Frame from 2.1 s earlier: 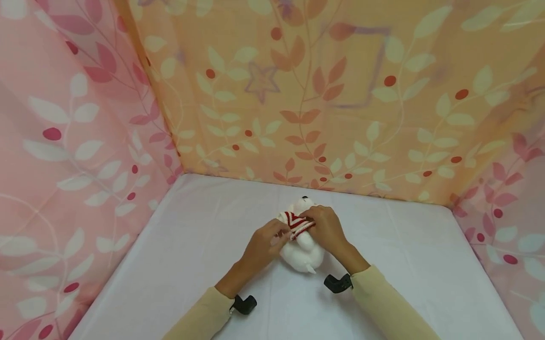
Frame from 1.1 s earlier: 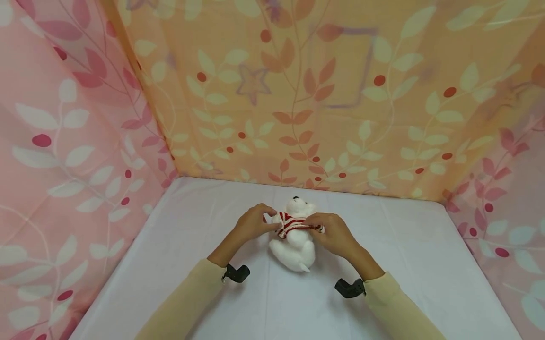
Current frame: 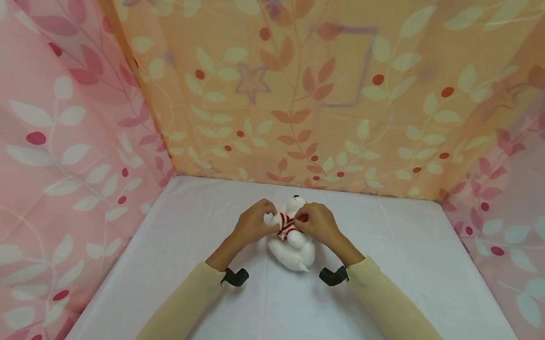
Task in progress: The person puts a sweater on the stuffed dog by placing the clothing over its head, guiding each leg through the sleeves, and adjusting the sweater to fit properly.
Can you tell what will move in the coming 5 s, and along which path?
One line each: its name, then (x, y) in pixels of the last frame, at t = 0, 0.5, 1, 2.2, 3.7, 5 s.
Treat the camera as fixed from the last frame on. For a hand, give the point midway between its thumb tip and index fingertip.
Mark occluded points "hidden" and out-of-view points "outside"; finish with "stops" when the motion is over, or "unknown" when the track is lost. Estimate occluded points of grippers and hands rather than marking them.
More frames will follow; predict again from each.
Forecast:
red and white striped sweater: (287, 225) (290, 226) (289, 227) (295, 225) stops
left hand: (276, 223) (275, 223) (275, 224) (278, 231) (289, 237) (296, 225)
right hand: (293, 223) (300, 226) (296, 226) (310, 224) (318, 238) (295, 235)

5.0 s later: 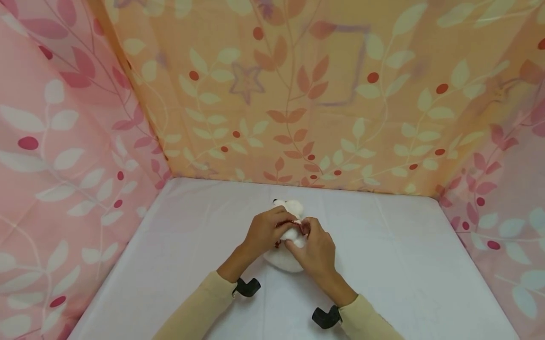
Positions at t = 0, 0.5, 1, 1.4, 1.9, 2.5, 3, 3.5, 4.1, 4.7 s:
left hand: (294, 225) (296, 228) (291, 234) (289, 237) (287, 239) (286, 242) (299, 230) stops
right hand: (293, 235) (299, 228) (305, 225) (311, 223) (315, 228) (315, 229) (314, 229) (312, 231) (315, 224) (309, 229)

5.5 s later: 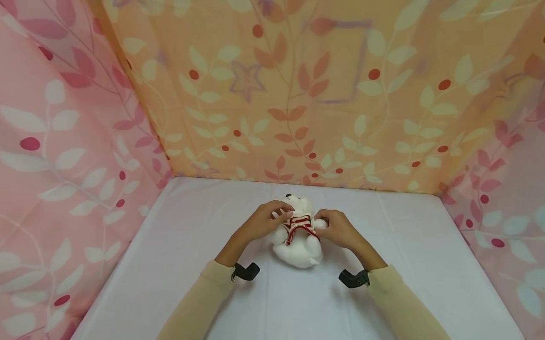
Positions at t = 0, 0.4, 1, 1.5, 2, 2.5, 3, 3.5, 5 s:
left hand: (292, 216) (285, 222) (279, 214) (277, 235) (283, 243) (288, 242) (270, 244) (262, 242) (286, 217)
right hand: (313, 229) (315, 227) (320, 231) (320, 230) (319, 240) (318, 241) (332, 247) (340, 245) (313, 218)

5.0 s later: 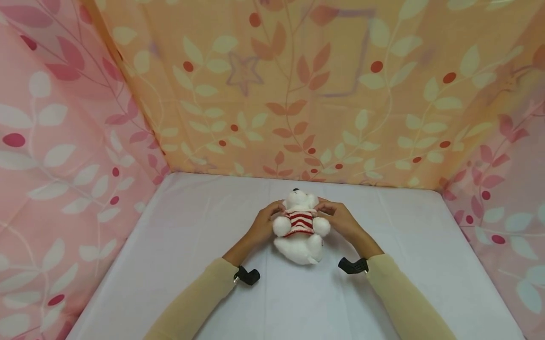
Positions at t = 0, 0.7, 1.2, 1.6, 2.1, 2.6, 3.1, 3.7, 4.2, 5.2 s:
red and white striped sweater: (300, 222) (300, 218) (298, 220) (301, 221) (300, 226) (301, 224) (300, 224) (306, 227) (307, 232) (285, 237)
left hand: (285, 214) (282, 214) (277, 242) (278, 243) (267, 240) (281, 222) (287, 221) (288, 208) (290, 217) (278, 230)
right hand: (312, 215) (315, 212) (318, 243) (324, 250) (336, 240) (325, 225) (314, 217) (322, 212) (321, 212) (321, 234)

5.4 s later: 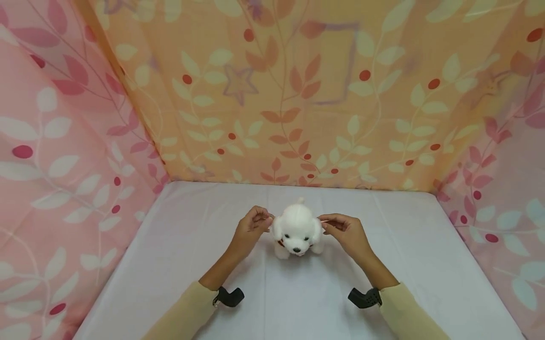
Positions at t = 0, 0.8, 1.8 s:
left hand: (271, 221) (292, 224) (284, 244)
right hand: (319, 224) (308, 219) (313, 241)

